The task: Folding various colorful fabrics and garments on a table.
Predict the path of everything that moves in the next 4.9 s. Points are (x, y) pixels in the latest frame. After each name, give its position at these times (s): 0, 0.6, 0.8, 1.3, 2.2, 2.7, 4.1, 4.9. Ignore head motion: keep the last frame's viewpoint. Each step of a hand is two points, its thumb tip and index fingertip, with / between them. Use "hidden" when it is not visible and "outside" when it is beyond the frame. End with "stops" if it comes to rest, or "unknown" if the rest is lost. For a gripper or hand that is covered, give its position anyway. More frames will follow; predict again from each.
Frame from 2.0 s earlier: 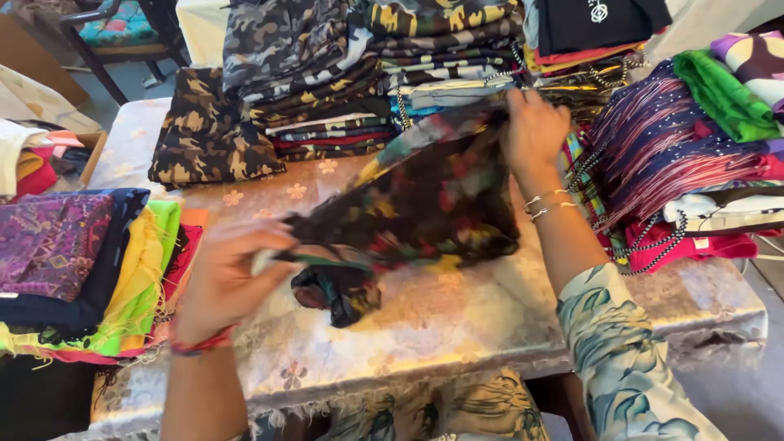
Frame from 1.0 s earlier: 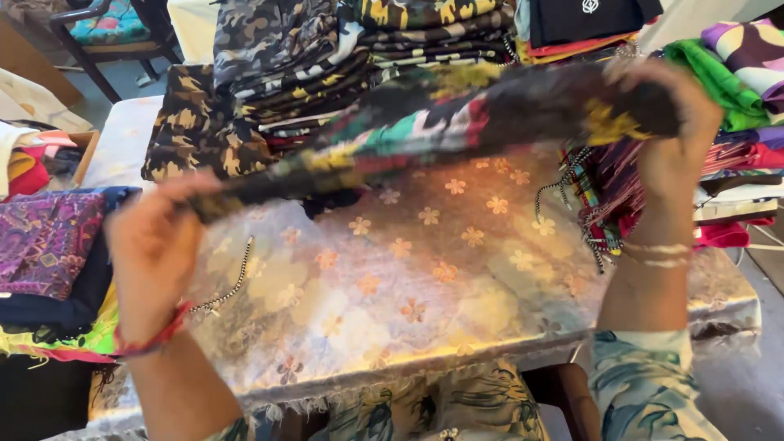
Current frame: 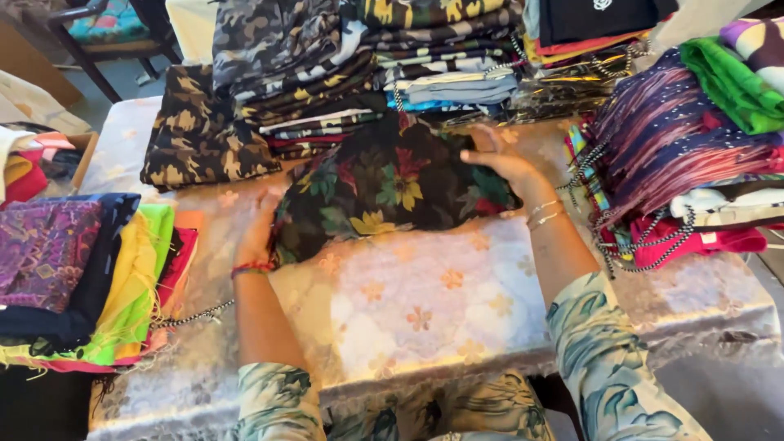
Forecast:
black floral scarf: (392, 184) (382, 190) (376, 190) (379, 180) (417, 187) (405, 208) (415, 215) (412, 225)
left hand: (263, 187)/(272, 187) (290, 207)/(281, 190) (378, 229)/(372, 205) (348, 234)/(342, 209) (273, 232)/(283, 211) (275, 205)/(276, 186) (410, 245)/(379, 192) (317, 251)/(313, 228)
right hand: (465, 151)/(469, 130) (461, 158)/(489, 112) (454, 230)/(436, 190) (501, 176)/(494, 170) (558, 172)/(548, 151) (531, 160)/(522, 145) (440, 205)/(440, 177) (515, 212)/(500, 181)

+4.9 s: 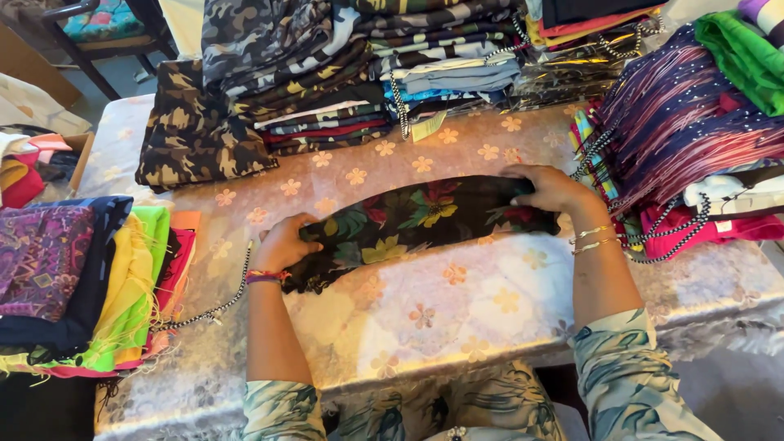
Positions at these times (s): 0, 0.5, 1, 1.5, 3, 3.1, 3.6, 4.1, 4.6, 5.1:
black floral scarf: (414, 220) (407, 183) (408, 193) (407, 187) (356, 204) (351, 207) (360, 200) (363, 192) (376, 188) (395, 201)
left hand: (321, 250)/(316, 228) (301, 226)/(301, 212) (329, 208)/(320, 205) (348, 195)/(335, 170) (395, 206)/(391, 180) (408, 213)/(403, 189) (349, 200)/(318, 163) (349, 182)/(318, 157) (414, 227)/(376, 180) (377, 193)/(383, 189)
right hand: (517, 204)/(502, 174) (532, 176)/(524, 161) (492, 187)/(495, 173) (471, 169)/(472, 146) (427, 218)/(415, 177) (421, 226)/(410, 181) (441, 189)/(441, 165) (426, 200)/(428, 168) (443, 171)/(444, 148) (443, 168)/(455, 129)

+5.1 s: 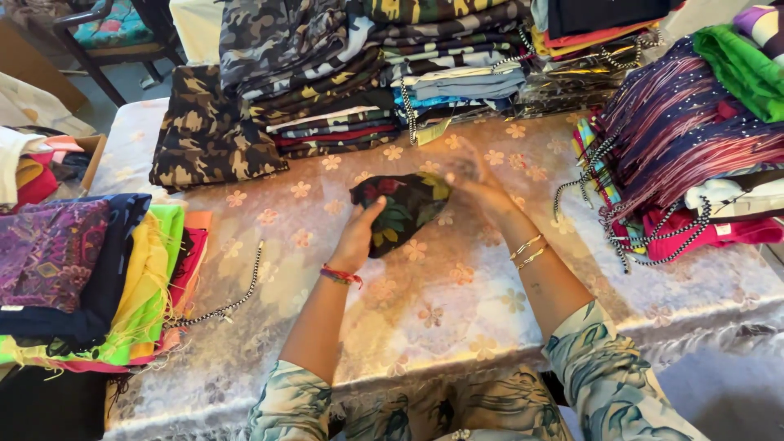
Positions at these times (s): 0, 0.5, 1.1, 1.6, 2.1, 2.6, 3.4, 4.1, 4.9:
black floral scarf: (399, 208) (398, 211) (397, 218) (399, 212) (402, 206) (401, 202) (412, 218) (411, 208) (412, 219)
left hand: (381, 200)/(387, 197) (389, 214)/(387, 189) (381, 218)/(385, 198) (383, 207)/(375, 181) (391, 210)/(378, 173) (390, 208)/(371, 166) (398, 217)/(395, 194) (399, 217)/(395, 196) (381, 209)/(386, 187)
right hand: (447, 177)/(459, 139) (420, 197)/(441, 135) (416, 209)/(426, 143) (419, 202)/(414, 174) (417, 221)/(423, 147) (420, 217)/(410, 163) (421, 188)/(422, 180) (425, 198)/(419, 183) (434, 233)/(422, 217)

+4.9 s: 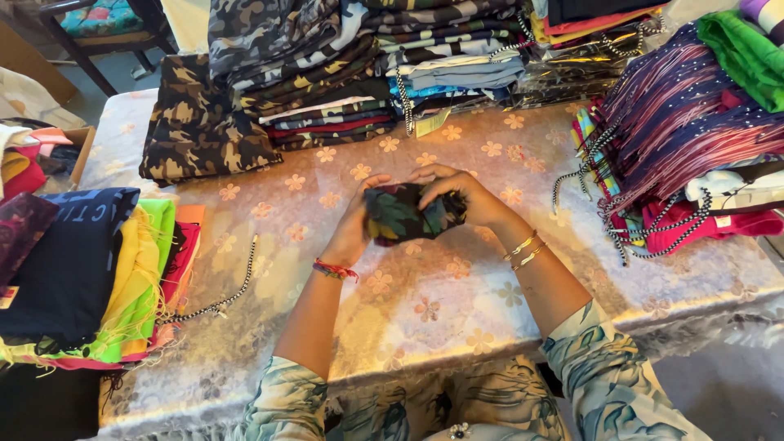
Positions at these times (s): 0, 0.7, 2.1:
black floral scarf: (412, 211) (398, 203) (218, 206)
left hand: (380, 201)/(385, 178) (389, 209)/(369, 161) (250, 212)/(219, 192)
right hand: (434, 225)/(422, 209) (418, 227)/(409, 167) (415, 201)/(406, 175)

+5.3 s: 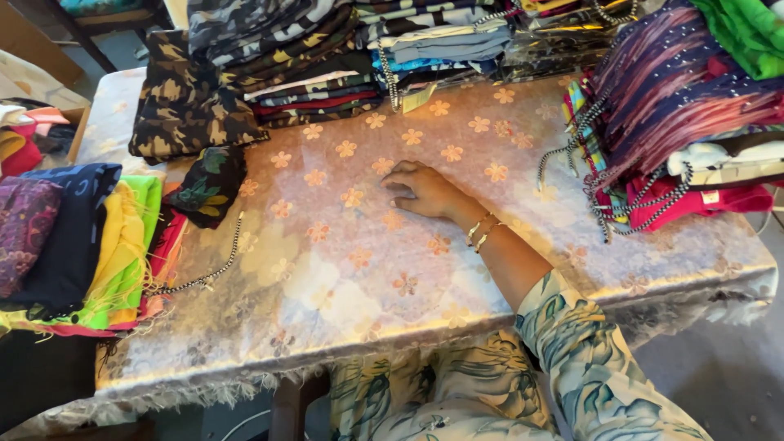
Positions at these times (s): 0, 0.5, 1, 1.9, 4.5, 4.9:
green and yellow striped scarf: hidden hidden hidden (390, 136) (418, 145) (418, 156)
right hand: (396, 205)/(386, 186) (395, 205)/(384, 186) (395, 204)/(383, 185) (403, 142)/(400, 139) (455, 112)/(469, 75) (444, 151)/(442, 130)

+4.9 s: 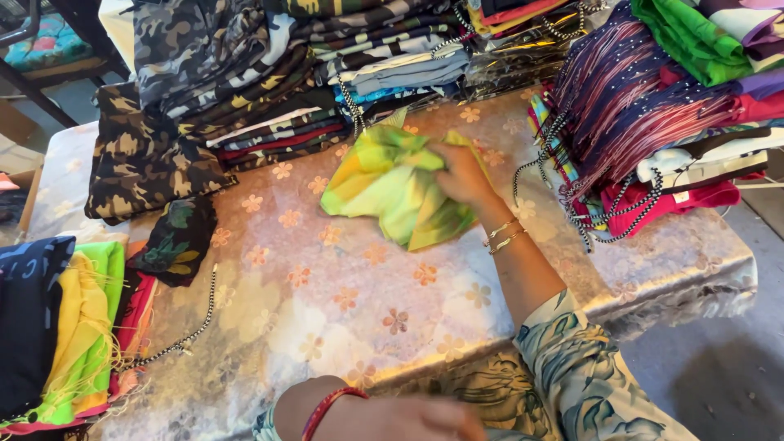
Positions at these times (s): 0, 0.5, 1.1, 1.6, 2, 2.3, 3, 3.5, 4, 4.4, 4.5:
green and yellow striped scarf: (399, 186) (397, 185) (407, 192) (393, 170) (359, 167) (358, 175) (400, 172) (394, 171) (389, 167) (382, 180) (378, 179)
right hand: (425, 179)/(420, 159) (431, 156)/(419, 152) (446, 135)/(429, 133) (552, 108)/(533, 94) (452, 133)/(487, 88) (408, 195)/(404, 142) (505, 116)/(518, 99) (416, 194)/(411, 189) (499, 107)/(500, 112) (571, 93)/(597, 82) (535, 92)/(577, 73)

